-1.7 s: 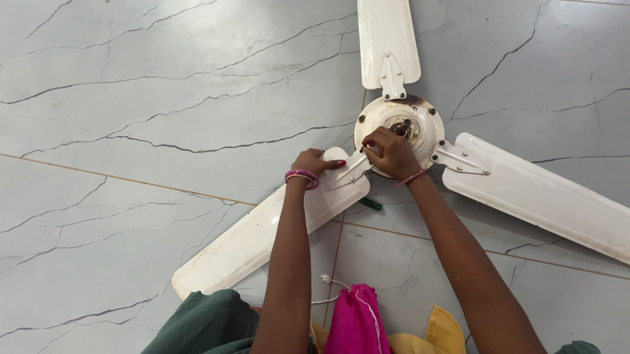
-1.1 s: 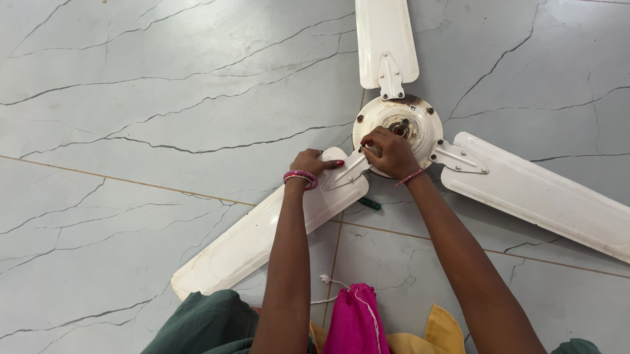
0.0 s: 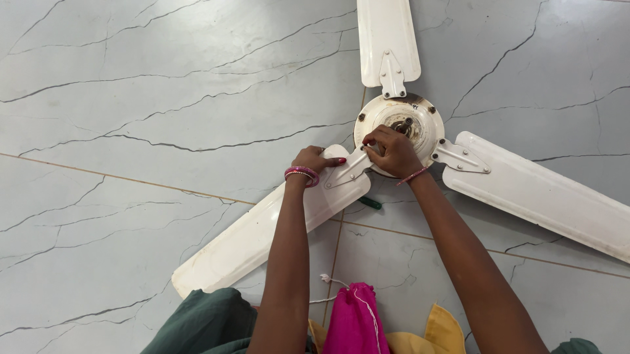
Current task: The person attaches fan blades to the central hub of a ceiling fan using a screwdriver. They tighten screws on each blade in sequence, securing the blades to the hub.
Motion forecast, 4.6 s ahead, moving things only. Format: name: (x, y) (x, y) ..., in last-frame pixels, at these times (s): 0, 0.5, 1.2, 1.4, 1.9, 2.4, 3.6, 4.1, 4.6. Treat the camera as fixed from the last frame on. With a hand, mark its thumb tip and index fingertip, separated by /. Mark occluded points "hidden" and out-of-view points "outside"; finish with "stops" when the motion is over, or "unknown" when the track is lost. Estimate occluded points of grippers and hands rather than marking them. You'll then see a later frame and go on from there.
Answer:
white fan blade: (269, 225) (267, 226) (265, 224) (264, 224) (265, 222) (266, 227) (260, 225) stops

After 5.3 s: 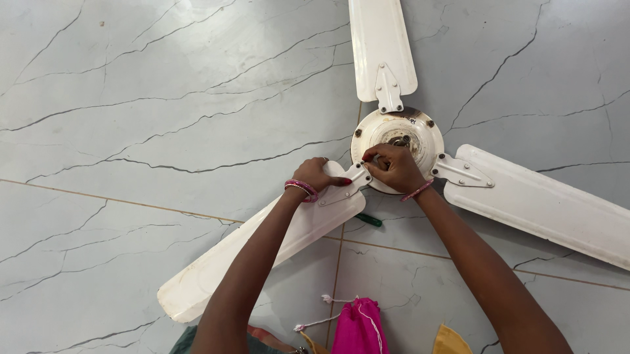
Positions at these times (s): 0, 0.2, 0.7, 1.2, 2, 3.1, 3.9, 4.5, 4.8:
right hand: (367, 168)/(366, 159) (366, 167)/(365, 159) (366, 166)/(366, 159) (366, 166)/(365, 158) (361, 169)/(361, 162) (357, 172)/(362, 168) (349, 171)/(359, 165) stops

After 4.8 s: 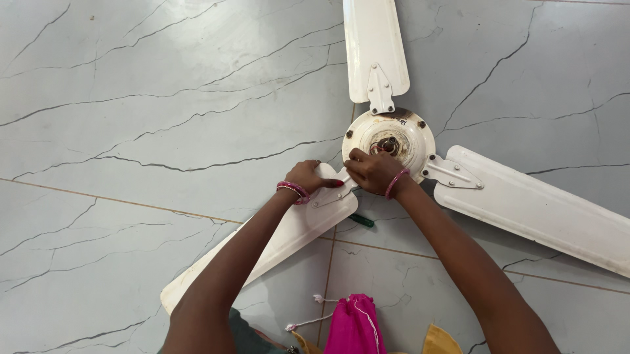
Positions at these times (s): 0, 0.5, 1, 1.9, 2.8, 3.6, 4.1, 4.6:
right hand: (347, 172)/(349, 167) (346, 171)/(354, 165) (346, 171)/(353, 165) (371, 173)/(364, 172) (361, 182)/(359, 177) (357, 182)/(365, 179) (357, 180)/(363, 176) (355, 181)/(363, 174)

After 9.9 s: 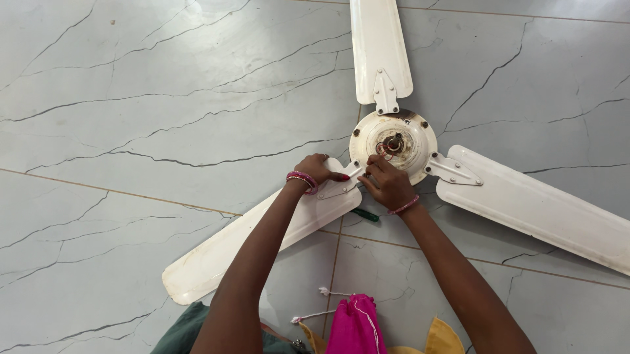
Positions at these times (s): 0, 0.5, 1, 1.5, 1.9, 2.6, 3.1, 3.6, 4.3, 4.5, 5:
white fan blade: (261, 232) (261, 233) (261, 232) (261, 232) (261, 232) (261, 232) (262, 233) (261, 233) (245, 241) stops
green-handled screwdriver: (365, 214) (365, 214) (365, 214) (365, 214) (365, 214) (365, 214) (365, 214) (365, 214) (375, 221) (389, 218) (453, 149)
left hand: (347, 181)/(327, 162) (347, 181)/(326, 161) (347, 181)/(326, 161) (347, 181)/(327, 163) (348, 181)/(326, 162) (348, 181)/(326, 159) (348, 181)/(326, 159) (348, 181)/(326, 160) (366, 224)/(382, 205) (376, 225)/(394, 198) (449, 152)/(456, 125)
right hand: (359, 179)/(367, 173) (362, 181)/(366, 171) (364, 179)/(365, 171) (364, 179)/(365, 173) (363, 179)/(365, 171) (360, 180)/(366, 171) (356, 165)/(355, 162) (353, 166)/(358, 162) (370, 225)/(375, 217) (384, 221)/(389, 211) (450, 154)/(451, 139)

